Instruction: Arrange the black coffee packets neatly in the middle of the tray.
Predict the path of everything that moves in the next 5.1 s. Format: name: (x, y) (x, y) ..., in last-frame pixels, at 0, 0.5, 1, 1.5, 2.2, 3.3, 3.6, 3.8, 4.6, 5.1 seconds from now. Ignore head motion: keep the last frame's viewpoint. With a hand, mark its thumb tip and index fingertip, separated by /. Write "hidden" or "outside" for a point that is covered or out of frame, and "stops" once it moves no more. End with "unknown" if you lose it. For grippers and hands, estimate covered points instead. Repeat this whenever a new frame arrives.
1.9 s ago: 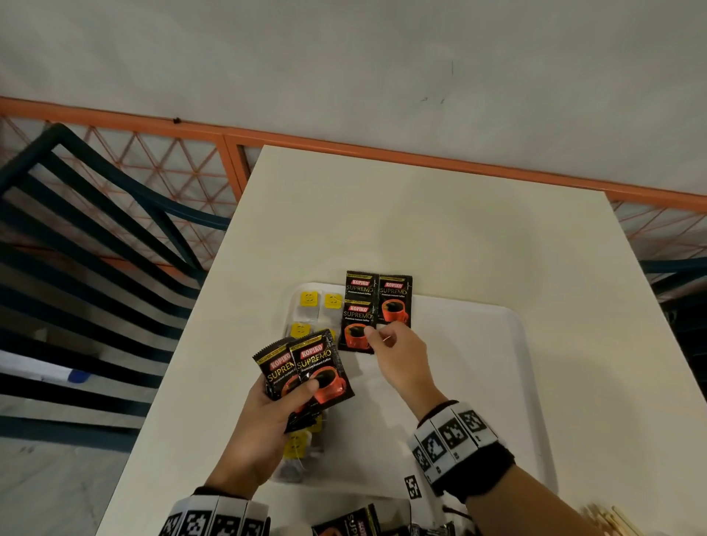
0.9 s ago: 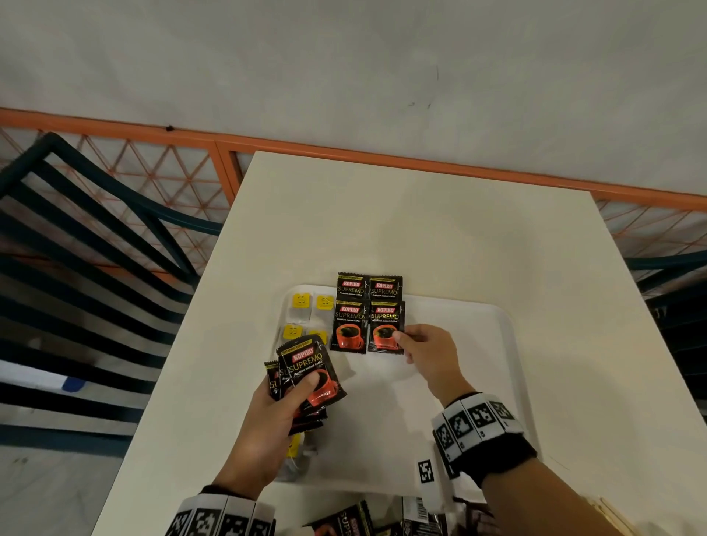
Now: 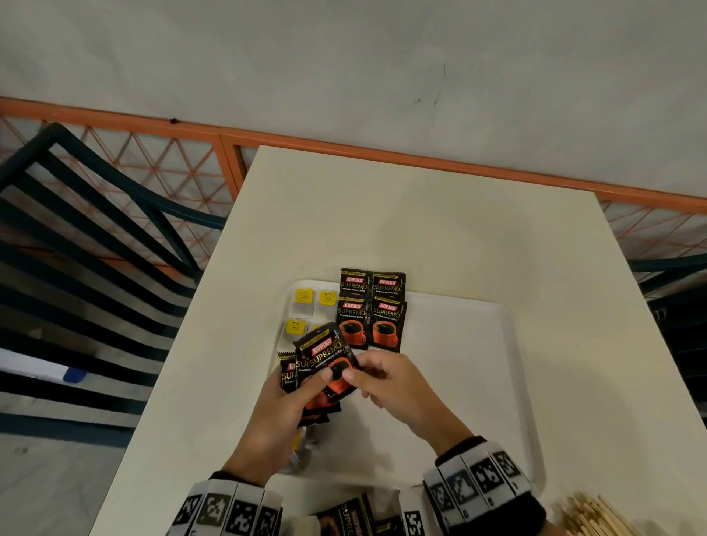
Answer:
black coffee packet: (329, 361) (349, 349) (348, 345) (346, 332) stops
black coffee packet: hidden (300, 374) (315, 372) (364, 357) (384, 342) stops
black coffee packet: hidden (269, 383) (278, 380) (302, 393) (329, 391) (347, 361) stops
left hand: (328, 372)/(328, 351) (296, 378)/(297, 361) (308, 376)/(303, 358) (306, 371)/(310, 356) (333, 381)/(333, 371) outside/(336, 491) outside/(308, 532) (299, 525)/(295, 524) outside/(351, 505) outside
right hand: (345, 368)/(343, 373) (365, 363)/(365, 355) (360, 349)/(369, 353) (376, 358)/(376, 356) (380, 343)/(383, 340) (360, 359)/(368, 360) (376, 450)/(377, 449) outside/(375, 503) outside/(353, 523) (345, 523)/(340, 465)

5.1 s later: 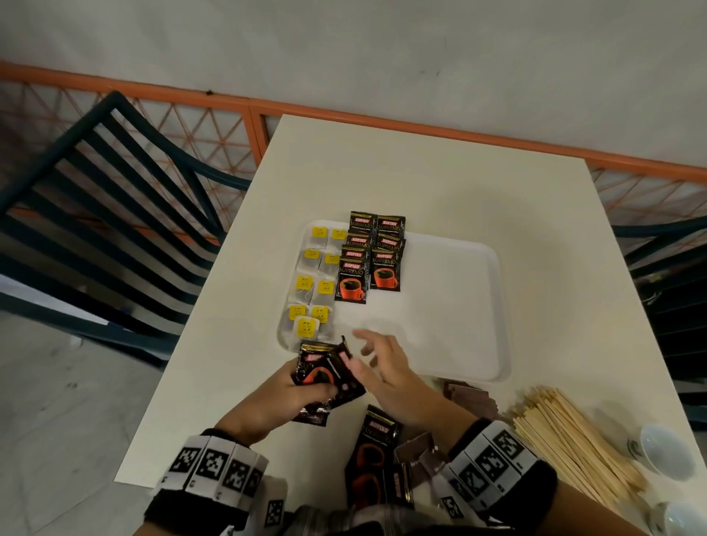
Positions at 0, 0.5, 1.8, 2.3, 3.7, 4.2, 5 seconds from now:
bunch of black coffee packets: (326, 376) (300, 371) (313, 325) (302, 324) (339, 300) (330, 302) (334, 305)
black coffee packet: hidden hidden hidden hidden (364, 264) (379, 266) (384, 267)
left hand: (337, 390)/(345, 372) (315, 386)/(330, 363) (330, 328)/(352, 314) (319, 347)/(349, 340) (360, 308)/(363, 294) (340, 309)/(343, 297) (346, 314)/(345, 295)
right hand: (348, 360)/(345, 332) (366, 461)/(358, 417) (321, 330)/(360, 270) (297, 379)/(320, 268) (368, 305)/(372, 287) (389, 300)/(387, 297) (396, 284)/(399, 287)

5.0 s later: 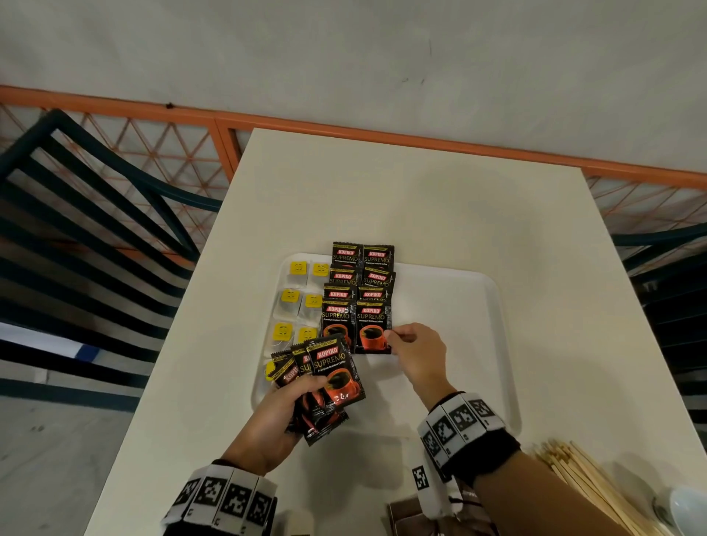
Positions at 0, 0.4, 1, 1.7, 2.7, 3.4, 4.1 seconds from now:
bunch of black coffee packets: (313, 389) (303, 388) (265, 394) (294, 394) (301, 398) (291, 402) (284, 405)
black coffee packet: (335, 371) (329, 370) (338, 346) (332, 337) stops
black coffee packet: hidden hidden (268, 377) (306, 371) (370, 353) (370, 347) (370, 347)
black coffee packet: hidden hidden hidden hidden (314, 381) (332, 369) (333, 368)
left hand: (330, 383)/(327, 358) (321, 370)/(323, 351) (275, 383)/(287, 367) (313, 381)/(312, 358) (314, 392)/(310, 366) (306, 407)/(308, 377) (293, 403)/(292, 379)
right hand: (387, 327)/(391, 330) (348, 357)/(344, 365) (353, 357)/(353, 352) (331, 378)/(330, 369) (386, 363)/(395, 366) (351, 384)/(352, 384) (349, 381)/(351, 381)

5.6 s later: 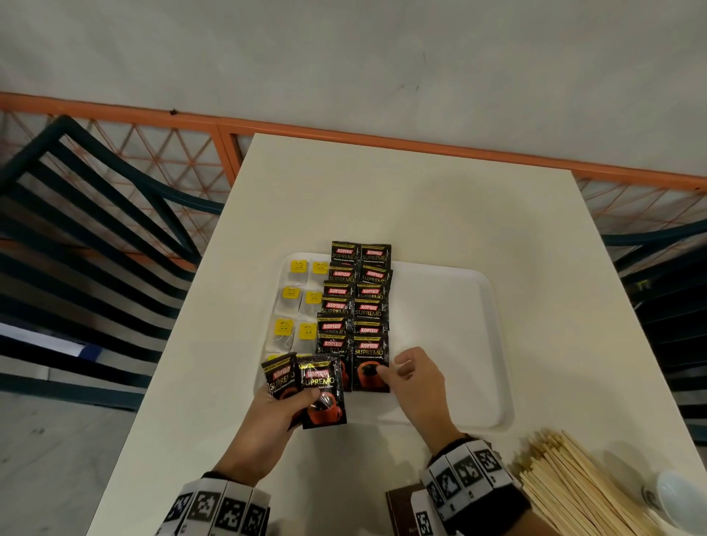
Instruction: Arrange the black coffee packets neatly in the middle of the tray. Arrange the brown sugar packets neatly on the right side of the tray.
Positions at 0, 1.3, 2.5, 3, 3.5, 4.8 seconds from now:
black coffee packet: (369, 364) (368, 347) stops
black coffee packet: (281, 376) (335, 385) stops
black coffee packet: (320, 390) (372, 388) (374, 394) stops
bunch of brown sugar packets: hidden hidden (421, 508) (388, 475) (402, 448) (360, 471)
left hand: (316, 394)/(317, 368) (339, 386)/(326, 340) (422, 513)/(416, 480) (390, 472)/(395, 462) (408, 416)/(430, 411) (389, 484)/(373, 413)
right hand: (381, 363)/(394, 362) (384, 386)/(391, 383) (456, 500)/(459, 441) (479, 472)/(467, 468) (480, 417)/(468, 404) (456, 418)/(441, 398)

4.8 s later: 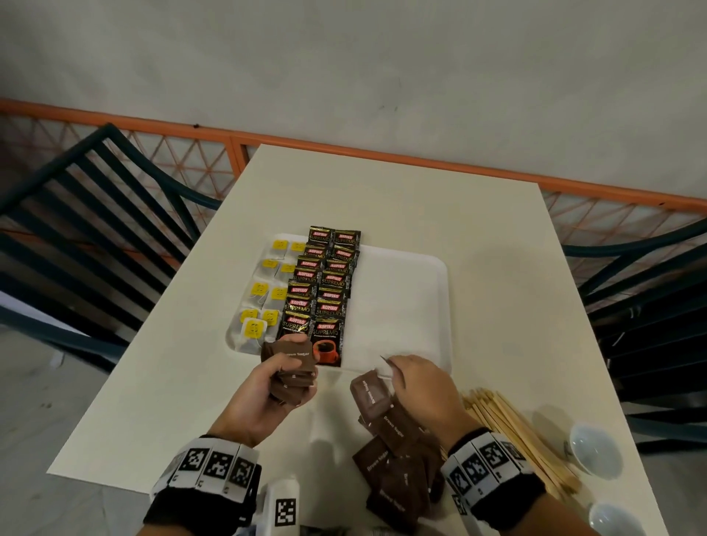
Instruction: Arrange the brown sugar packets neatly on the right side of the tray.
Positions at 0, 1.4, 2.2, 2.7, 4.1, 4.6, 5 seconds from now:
bunch of brown sugar packets: (291, 370) (291, 376) (251, 321) (269, 296) (303, 294) (298, 297) (310, 296)
brown sugar packet: hidden (353, 345) (247, 280) (359, 239) (358, 206) stops
brown sugar packet: hidden hidden hidden (266, 273) (307, 269) (323, 273) (335, 269)
left hand: (308, 373)/(311, 336) (311, 379)/(321, 345) (271, 324)/(276, 303) (285, 287)/(287, 268) (318, 277)/(322, 272) (314, 295)/(318, 275) (334, 299)/(331, 279)
right hand: (393, 363)/(386, 351) (359, 346)/(361, 332) (298, 317)/(294, 310) (381, 261)/(384, 258) (314, 287)/(319, 274) (336, 293)/(330, 279) (338, 285)/(342, 276)

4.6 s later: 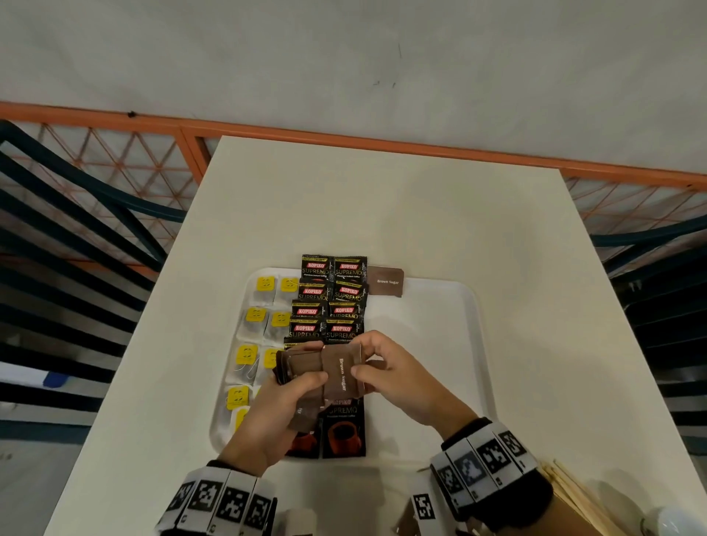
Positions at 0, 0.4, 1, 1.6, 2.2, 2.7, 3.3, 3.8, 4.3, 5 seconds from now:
bunch of brown sugar packets: (303, 381) (320, 382) (319, 372) (299, 364) (303, 373) (313, 371) (304, 371) (310, 376) (315, 369) (308, 377)
brown sugar packet: (342, 371) (362, 371) (358, 370) (348, 343) (388, 292) (388, 283) stops
brown sugar packet: hidden hidden hidden hidden (309, 357) (327, 358) (346, 352) (386, 302) (386, 294) (386, 294)
brown sugar packet: hidden hidden hidden hidden hidden hidden (304, 358) (313, 357) (334, 349) (381, 317)
left hand: (324, 374)/(326, 344) (353, 383)/(345, 352) (341, 383)/(338, 346) (331, 360)/(326, 333) (312, 365)/(327, 332) (328, 364)/(329, 331) (329, 362)/(328, 337) (313, 363)/(331, 337) (333, 364)/(336, 349) (324, 358)/(330, 335)
right hand: (352, 366)/(342, 346) (356, 360)/(358, 342) (363, 372)/(356, 368) (358, 341)/(355, 335) (398, 295)/(403, 292) (363, 303)/(364, 315) (356, 351)/(356, 348) (397, 304)/(401, 301) (378, 302)/(378, 314) (396, 323)/(397, 319)

